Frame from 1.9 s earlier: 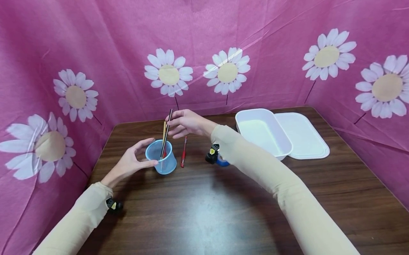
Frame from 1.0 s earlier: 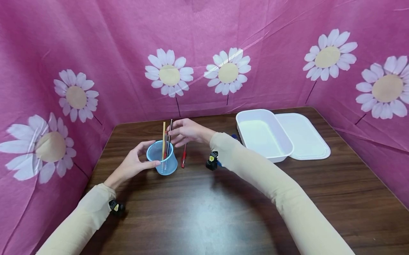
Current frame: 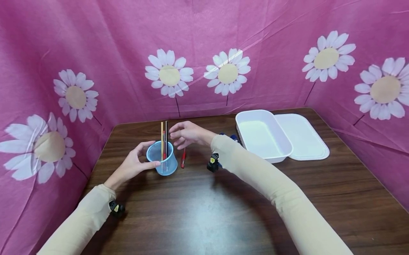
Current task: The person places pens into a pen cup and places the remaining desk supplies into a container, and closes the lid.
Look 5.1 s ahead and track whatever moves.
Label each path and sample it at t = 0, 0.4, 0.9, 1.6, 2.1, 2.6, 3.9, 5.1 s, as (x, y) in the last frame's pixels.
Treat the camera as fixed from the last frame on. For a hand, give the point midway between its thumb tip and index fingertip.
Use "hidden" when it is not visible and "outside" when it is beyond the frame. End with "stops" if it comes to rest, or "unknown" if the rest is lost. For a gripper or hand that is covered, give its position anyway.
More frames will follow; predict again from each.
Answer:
right hand: (172, 135) (178, 136) (189, 137) (188, 143) (186, 146) (187, 148) (190, 146) (186, 136)

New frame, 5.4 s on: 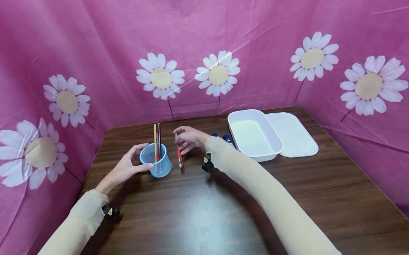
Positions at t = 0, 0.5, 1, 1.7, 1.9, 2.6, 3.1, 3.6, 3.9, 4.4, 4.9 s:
red pen: (178, 151) (173, 149) (172, 143) (166, 135) (164, 135) (163, 137) (160, 139) (161, 144) (160, 147) (160, 151) (158, 153)
right hand: (177, 137) (175, 135) (178, 128) (175, 119) (173, 120) (168, 121) (163, 125) (162, 130) (161, 132) (161, 137) (160, 139)

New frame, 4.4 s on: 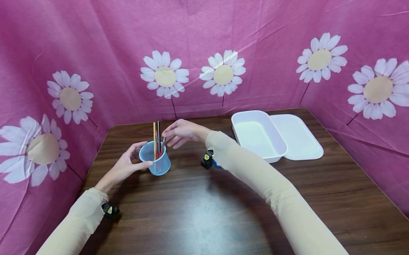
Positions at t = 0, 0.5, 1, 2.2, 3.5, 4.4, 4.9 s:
left hand: (151, 153) (150, 153) (151, 153) (171, 126) (231, 155) stops
right hand: (164, 136) (163, 138) (165, 139) (204, 126) (276, 141) stops

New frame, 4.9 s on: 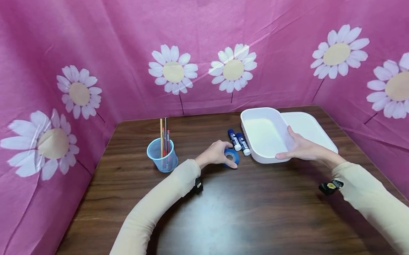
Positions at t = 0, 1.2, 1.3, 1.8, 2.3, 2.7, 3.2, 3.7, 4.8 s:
blue tape roll: (231, 157) (239, 150) (240, 149) (250, 141) (267, 128) (287, 120) (284, 108) (276, 126) (274, 142)
left hand: (240, 157) (242, 148) (243, 146) (254, 137) (272, 123) (292, 116) (288, 102) (278, 122) (276, 137)
right hand: (290, 140) (290, 140) (291, 139) (296, 141) stops

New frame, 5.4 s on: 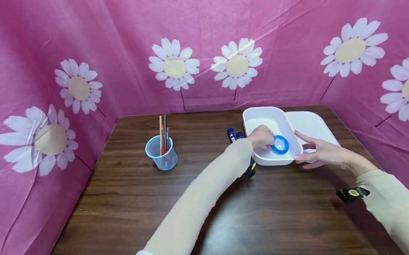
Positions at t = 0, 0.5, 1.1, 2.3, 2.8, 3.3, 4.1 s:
left hand: (280, 142) (279, 141) (281, 139) (234, 127) (236, 132) (240, 132) (244, 137)

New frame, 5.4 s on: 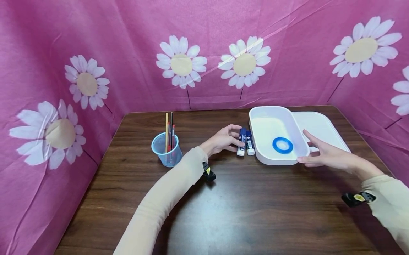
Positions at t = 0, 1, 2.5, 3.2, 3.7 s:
blue and white glue stick: (242, 142) (251, 140) (275, 125) (280, 113) (275, 106)
left hand: (249, 136) (258, 134) (283, 111) (288, 100) (283, 94)

